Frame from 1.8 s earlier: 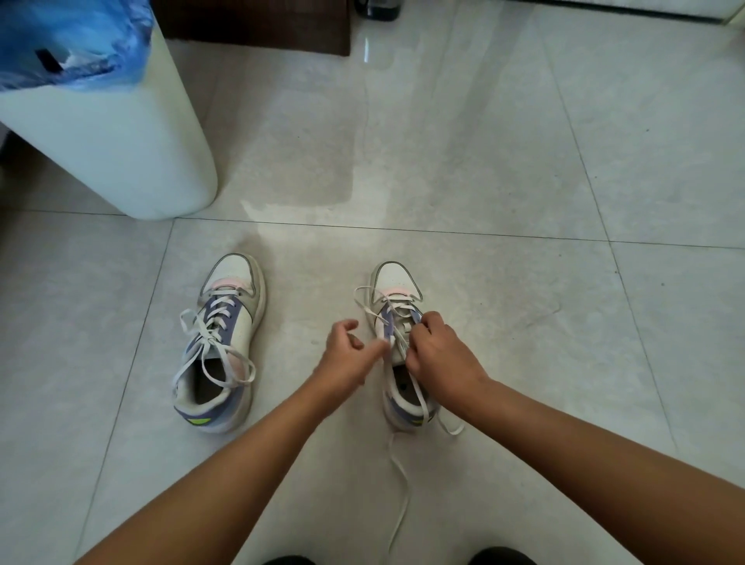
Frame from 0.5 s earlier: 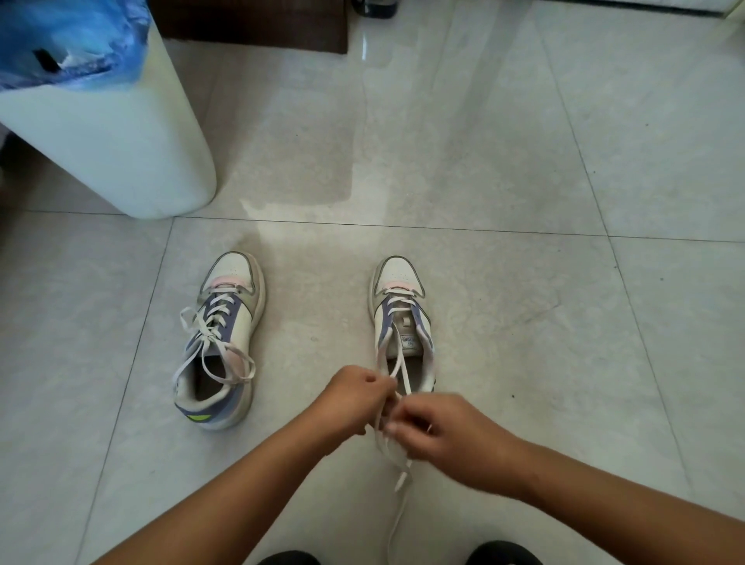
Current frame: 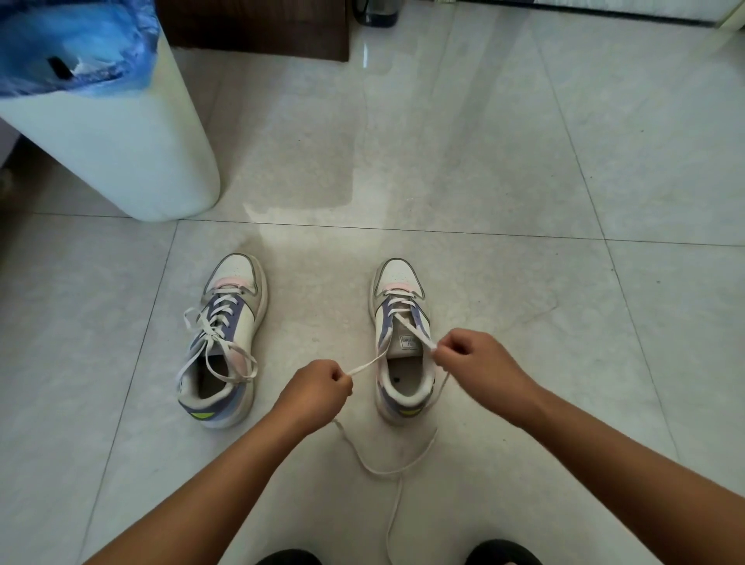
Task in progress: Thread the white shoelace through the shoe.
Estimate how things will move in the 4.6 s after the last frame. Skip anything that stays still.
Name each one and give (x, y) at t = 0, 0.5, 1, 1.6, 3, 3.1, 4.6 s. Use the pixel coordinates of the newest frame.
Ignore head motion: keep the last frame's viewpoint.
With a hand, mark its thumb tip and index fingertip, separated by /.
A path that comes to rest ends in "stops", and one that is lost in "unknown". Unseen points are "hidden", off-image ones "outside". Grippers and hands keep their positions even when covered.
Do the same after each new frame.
white and purple sneaker: (403, 339) (403, 339) (389, 349) (395, 350) (405, 355) stops
white shoelace: (402, 332) (417, 319) (424, 318) (448, 324) (429, 329) (431, 329) (410, 340)
left hand: (345, 373)/(349, 391) (320, 375)/(322, 390) (319, 379)/(310, 385) (332, 392)/(321, 389) (412, 340)/(425, 340) (408, 339)/(426, 339) (383, 370)/(375, 364)
right hand: (432, 353)/(437, 368) (522, 333)/(520, 324) (604, 325)/(604, 330) (701, 350)/(692, 361) (429, 337)/(436, 333) (424, 339)/(429, 338) (435, 329)/(440, 313)

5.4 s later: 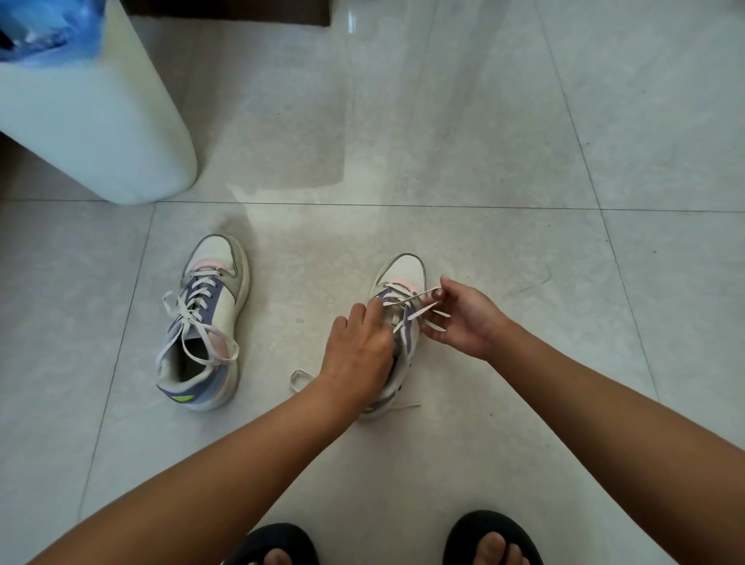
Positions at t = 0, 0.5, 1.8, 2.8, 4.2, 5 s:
white and purple sneaker: (390, 333) (387, 333) (396, 329) (442, 309) (409, 321) (406, 320)
white shoelace: (410, 308) (393, 326) (380, 324) (359, 277) (388, 300) (382, 300)
left hand: (378, 344)/(375, 347) (368, 366)/(361, 376) (369, 314)/(362, 331) (183, 249)/(185, 268) (388, 304)/(377, 298) (386, 300)/(386, 302)
right hand: (437, 278)/(438, 295) (397, 339)/(421, 293) (404, 318)/(404, 310) (456, 289)/(445, 278) (409, 326)/(409, 323) (406, 318)/(403, 313)

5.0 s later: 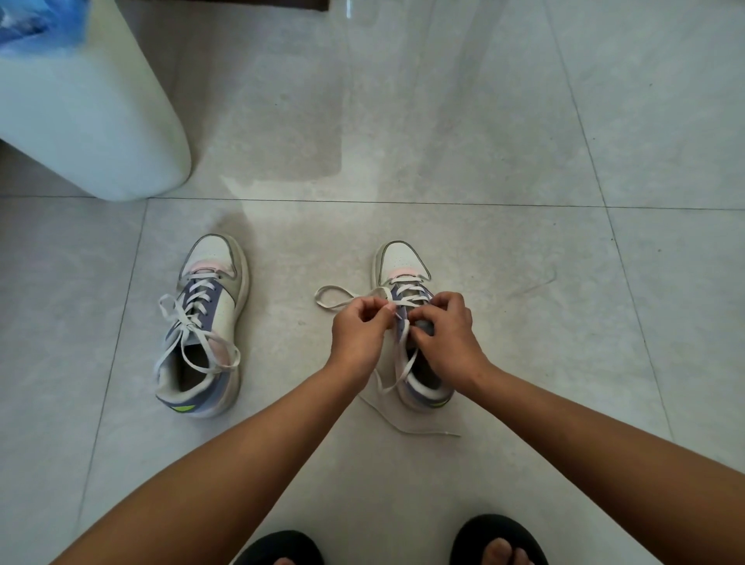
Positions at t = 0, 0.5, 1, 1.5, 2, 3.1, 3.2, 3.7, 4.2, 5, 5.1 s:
white shoelace: (388, 304) (385, 308) (380, 307) (406, 339) (402, 332) (401, 342) (398, 343) (381, 333) (401, 331) (476, 295) (465, 293)
left hand: (392, 303)/(392, 306) (393, 319)/(394, 317) (404, 341)/(393, 316) (400, 343)/(373, 324) (376, 312)/(365, 313) (390, 332)/(381, 329) (387, 324)/(376, 326) (342, 343)/(343, 367) (333, 356)/(324, 353) (429, 310)/(420, 314) (426, 312)/(418, 329)
right hand: (412, 322)/(408, 316) (408, 323)/(404, 316) (403, 323)/(399, 316) (525, 456)/(506, 450) (441, 367)/(453, 357) (434, 450)/(442, 450) (416, 443)/(426, 445) (397, 344)/(397, 367) (450, 309)/(451, 325) (606, 281)/(603, 283) (626, 282)/(622, 280)

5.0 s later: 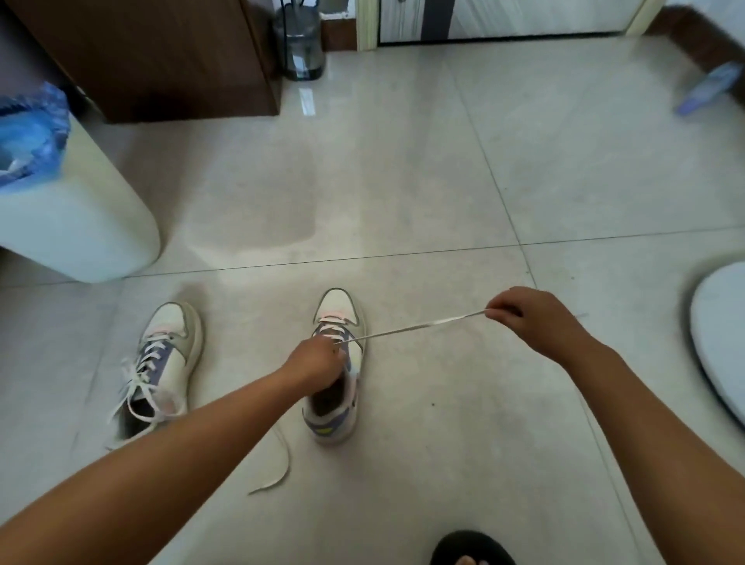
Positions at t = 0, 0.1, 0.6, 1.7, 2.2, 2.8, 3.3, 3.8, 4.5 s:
white and purple sneaker: (334, 363) (335, 363) (333, 365) (322, 361) (314, 351) stops
white shoelace: (382, 333) (379, 333) (366, 338) (356, 337) (373, 320) (358, 346) (335, 336) (329, 336) (321, 330)
left hand: (338, 350)/(336, 355) (336, 352)/(335, 368) (339, 359)/(342, 382) (329, 354)/(334, 373) (318, 340)/(322, 366) (335, 338)/(342, 348) (335, 350)/(342, 352) (324, 356)/(338, 341) (328, 367)/(326, 376)
right hand: (484, 311)/(484, 313) (508, 310)/(506, 309) (508, 334)/(514, 328) (432, 319)/(432, 323) (543, 303)/(544, 313) (405, 345)/(409, 342) (345, 343)/(347, 329) (333, 346)/(337, 335) (337, 367)/(356, 339)

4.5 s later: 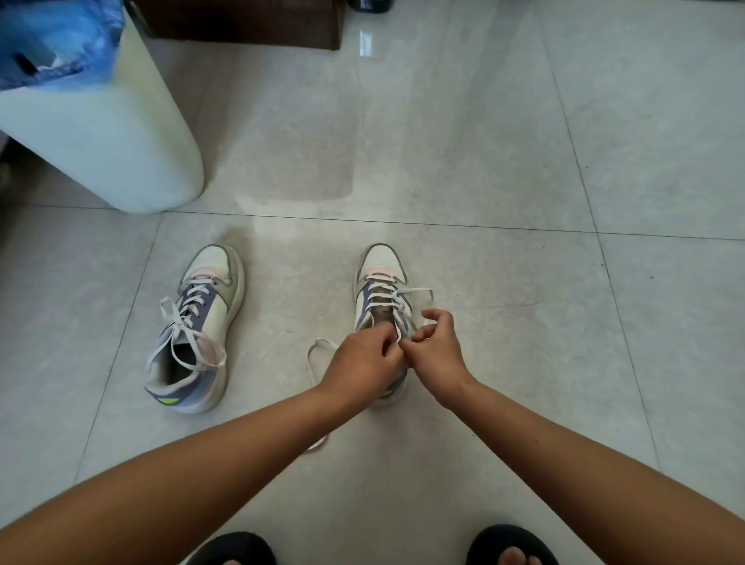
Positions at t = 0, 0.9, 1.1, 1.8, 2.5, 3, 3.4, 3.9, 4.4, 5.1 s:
white shoelace: (390, 298) (383, 312) (381, 306) (383, 322) (386, 310) (393, 303) (392, 304) (394, 307) (396, 305) (373, 338)
left hand: (393, 340)/(390, 350) (370, 308)/(359, 315) (372, 307)/(362, 301) (365, 365)/(356, 370) (378, 330)/(367, 324) (380, 322)/(373, 324) (376, 322)/(372, 321) (379, 322)/(372, 323) (381, 323)/(372, 324) (328, 405)/(331, 397)
right hand: (396, 340)/(418, 312) (393, 332)/(403, 302) (402, 313)/(400, 312) (389, 332)/(411, 316) (403, 294)/(408, 298) (411, 290)/(408, 308) (406, 301)/(401, 309) (416, 308)/(406, 305) (420, 323)/(415, 301) (406, 338)/(397, 308)

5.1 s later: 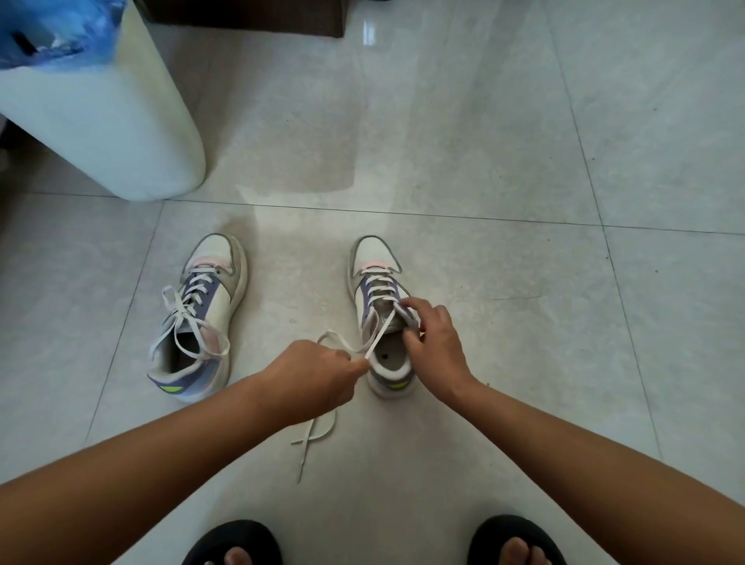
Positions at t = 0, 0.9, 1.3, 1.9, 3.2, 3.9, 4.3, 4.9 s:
white shoelace: (377, 328) (354, 307) (352, 310) (352, 312) (355, 272) (368, 303) stops
left hand: (331, 395)/(334, 387) (321, 314)/(316, 311) (329, 301)/(327, 325) (331, 312)/(329, 331) (268, 327)/(270, 355) (326, 320)/(332, 321) (354, 306)/(348, 307) (359, 307)/(354, 307)
right hand: (410, 329)/(401, 299) (383, 332)/(386, 347) (369, 335)/(368, 341) (374, 324)/(370, 330) (385, 245)/(378, 259) (393, 301)/(387, 302) (374, 319)/(376, 310) (370, 319)/(374, 311)

